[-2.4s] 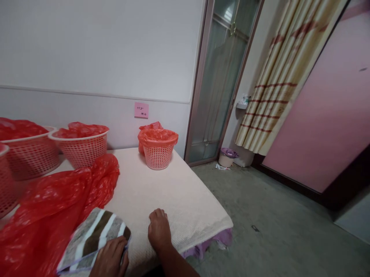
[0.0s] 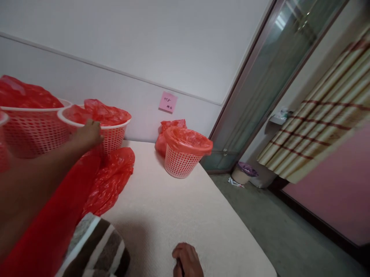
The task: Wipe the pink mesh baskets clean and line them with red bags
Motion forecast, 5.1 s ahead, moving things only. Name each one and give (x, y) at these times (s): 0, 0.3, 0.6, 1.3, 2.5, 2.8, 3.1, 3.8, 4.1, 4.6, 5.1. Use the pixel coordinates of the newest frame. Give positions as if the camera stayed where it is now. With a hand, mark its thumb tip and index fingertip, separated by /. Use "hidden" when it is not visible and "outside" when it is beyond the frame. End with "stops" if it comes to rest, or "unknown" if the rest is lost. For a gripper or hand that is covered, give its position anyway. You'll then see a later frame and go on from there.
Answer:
pink mesh basket: (101, 135) (89, 138) (74, 129) (114, 179) outside hidden hidden hidden hidden hidden hidden
red plastic bag with white paper inside: (99, 114) (88, 120) (57, 101) (97, 139) outside outside outside outside outside outside outside
left hand: (107, 132)/(97, 133) (90, 145)/(85, 150) (65, 128)/(62, 134) (66, 217)/(66, 217) unknown
right hand: (185, 271)/(173, 259) (183, 269)/(172, 261) (185, 270)/(174, 263) (184, 271)/(173, 266) outside/(267, 264) outside unknown

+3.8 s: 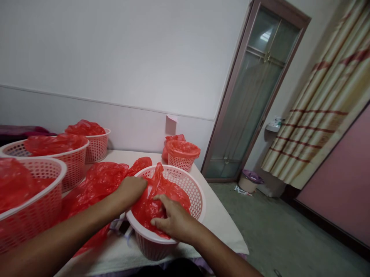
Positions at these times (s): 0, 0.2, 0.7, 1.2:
red plastic bag with white paper inside: (160, 198) (162, 198) (161, 197) (168, 197)
left hand: (141, 185)/(143, 190) (159, 193)/(158, 198) (145, 190)/(146, 179) (162, 207)/(167, 205)
right hand: (154, 223)/(154, 200) (156, 215)/(158, 191) (159, 212)/(163, 213) (166, 205)/(161, 202)

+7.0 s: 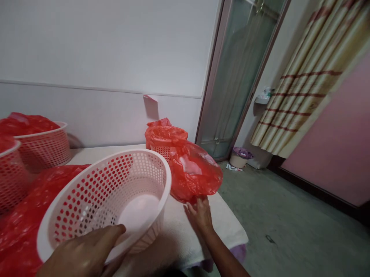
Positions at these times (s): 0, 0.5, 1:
red plastic bag with white paper inside: (192, 172) (185, 164) (185, 164)

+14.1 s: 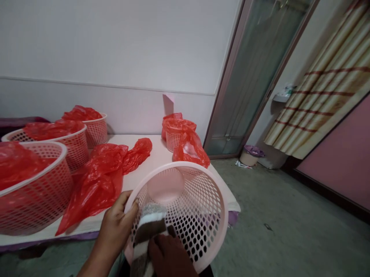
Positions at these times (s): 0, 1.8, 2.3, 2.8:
pink mesh basket: (176, 213) (192, 220) (170, 217) (164, 212)
gray, brown and white striped cloth: (149, 235) hidden (139, 237) (135, 237)
left hand: (139, 200)/(138, 198) (151, 240)/(154, 228) (118, 226)/(123, 220) (119, 201)/(124, 199)

